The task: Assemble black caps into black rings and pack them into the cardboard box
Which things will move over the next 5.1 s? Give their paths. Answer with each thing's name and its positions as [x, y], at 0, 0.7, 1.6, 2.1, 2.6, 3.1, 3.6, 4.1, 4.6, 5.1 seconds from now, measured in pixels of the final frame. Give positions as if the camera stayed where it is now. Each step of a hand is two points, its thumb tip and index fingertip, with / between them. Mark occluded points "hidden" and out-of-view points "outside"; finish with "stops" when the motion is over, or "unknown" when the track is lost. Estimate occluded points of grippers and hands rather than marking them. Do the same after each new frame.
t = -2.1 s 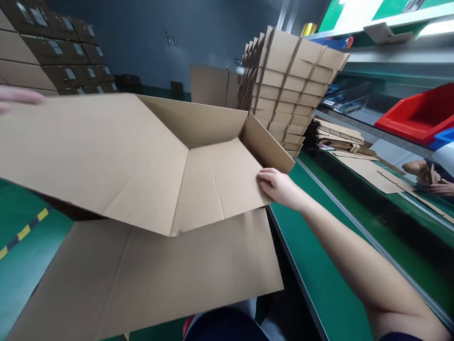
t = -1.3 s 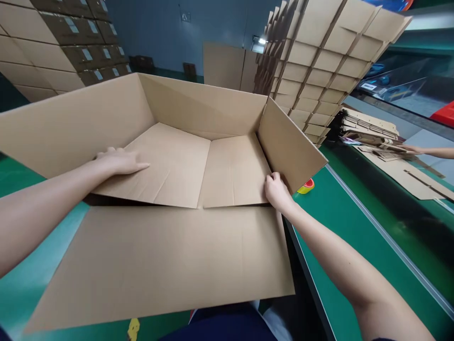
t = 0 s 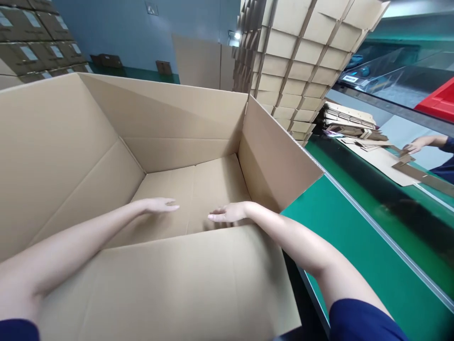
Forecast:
flat cardboard liner sheet: [188, 201] [188, 201] [191, 205] [189, 205] [189, 196] [186, 183] [189, 168] [188, 197] [190, 214] [190, 223]
left hand: [182, 209]/[173, 201] [193, 262]/[187, 236] [190, 217]/[183, 203] [180, 214]/[176, 204] [230, 227]/[230, 199] [210, 177]/[217, 165] [210, 147]/[214, 141] unknown

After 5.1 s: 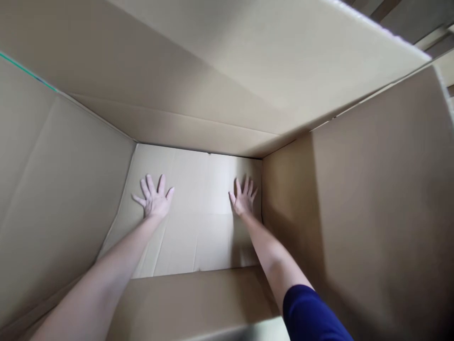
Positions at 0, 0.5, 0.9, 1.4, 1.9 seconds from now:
flat cardboard liner sheet: [195, 210] [192, 205] [194, 198] [196, 191] [200, 195]
left hand: [172, 187]/[163, 177] [204, 265]/[220, 232] [202, 246]/[212, 232] [142, 265]/[134, 224] [159, 232]/[145, 218]
right hand: [229, 193]/[236, 179] [211, 170]/[218, 155] [209, 221]/[208, 203] [226, 257]/[216, 246] [240, 224]/[242, 209]

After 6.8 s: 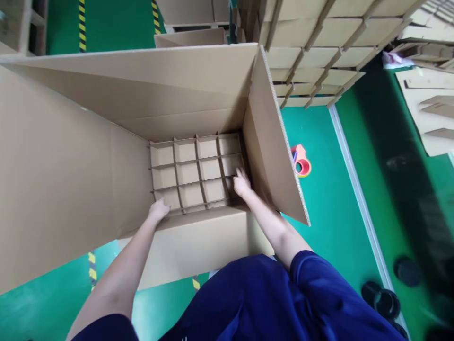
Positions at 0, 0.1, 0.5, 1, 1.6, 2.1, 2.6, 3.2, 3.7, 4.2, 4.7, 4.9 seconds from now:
round black vent cap: [407, 272] [407, 272] [407, 272] [407, 272] [407, 272] [407, 272] [407, 272] [449, 313] [390, 320] [369, 328] [372, 329] [362, 318]
left hand: [171, 203]/[167, 200] [185, 199]/[183, 195] [269, 230]/[274, 223] [343, 266]/[347, 261] [343, 267]/[344, 261] [340, 265]/[340, 260] [367, 264]/[360, 254] [387, 281]/[377, 267] [396, 294]/[404, 308] [386, 313]/[382, 314] [380, 302]/[374, 311] [381, 310]/[376, 317]
right hand: [226, 183]/[229, 177] [224, 187]/[228, 179] [269, 234]/[263, 228] [324, 266]/[331, 261] [315, 269]/[319, 262] [327, 292]/[332, 285] [422, 271]/[417, 270] [445, 319]/[430, 313] [386, 334]/[378, 321] outside/[367, 313] outside/[382, 329] [333, 307]/[365, 311]

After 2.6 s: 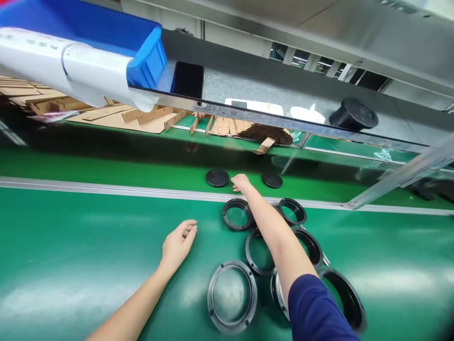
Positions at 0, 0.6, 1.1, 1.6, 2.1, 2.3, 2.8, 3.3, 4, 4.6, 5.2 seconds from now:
round black vent cap: [218, 177] [208, 187] [185, 269] [194, 317] [199, 311] [201, 307] [251, 282] [175, 283] [193, 278] [191, 281] outside
black flanged ring: [232, 296] [232, 296] [232, 296] [232, 296] [232, 296] [232, 296] [233, 290] [176, 293] [190, 290] [188, 293] outside
left hand: [196, 227]/[196, 225] [192, 225]/[195, 220] [158, 245]/[190, 235] [175, 278]/[206, 265] [182, 266]/[208, 273] [191, 271]/[215, 273] [225, 293]/[223, 272] [144, 290]/[146, 277] [210, 268]/[210, 240] [209, 276]/[209, 244] outside/[57, 328]
right hand: [227, 176]/[230, 178] [221, 192]/[229, 196] [210, 292]/[215, 277] [214, 309]/[197, 299] outside/[214, 285] outside/[202, 294] [232, 312]/[259, 251] [154, 330]/[178, 255] [250, 247]/[236, 225] [252, 228]/[230, 232] [232, 236]/[217, 248]

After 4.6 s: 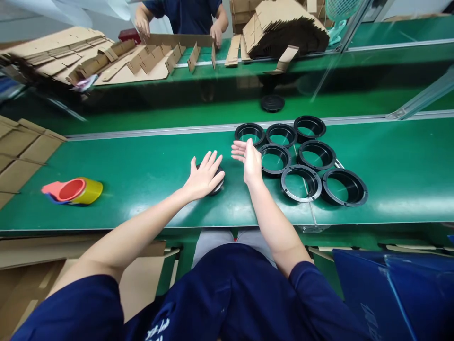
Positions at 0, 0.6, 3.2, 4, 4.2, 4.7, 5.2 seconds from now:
round black vent cap: [212, 180] [133, 204] hidden hidden hidden hidden hidden
black flanged ring: [212, 187] [151, 201] hidden hidden hidden hidden hidden
round black vent cap: [272, 102] [272, 102] [256, 96] [188, 151] [195, 151] [217, 157] [211, 152]
left hand: [223, 175]/[222, 158] [152, 225]/[130, 177] unknown
right hand: [251, 136]/[234, 144] [239, 151]/[227, 158] [260, 95]/[262, 100] [207, 158]/[222, 167] [218, 155]/[220, 152] [229, 152]/[223, 156] [214, 166]/[214, 152]

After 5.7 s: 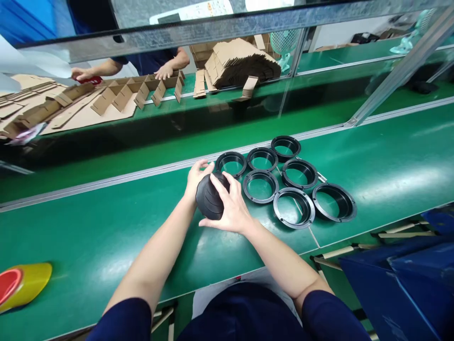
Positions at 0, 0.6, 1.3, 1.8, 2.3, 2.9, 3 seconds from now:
round black vent cap: [211, 196] [195, 216] [191, 220] [196, 212] hidden outside outside
black flanged ring: [231, 165] [188, 220] [192, 227] [198, 222] hidden outside outside
left hand: [214, 164]/[211, 164] [178, 226]/[175, 216] [191, 207]/[178, 182] [206, 232]/[203, 198] unknown
right hand: [198, 228]/[212, 178] [191, 242]/[193, 196] [218, 194]/[217, 172] [224, 190]/[215, 185] [190, 244]/[196, 233] [154, 323]/[129, 311] [156, 323]/[129, 311]

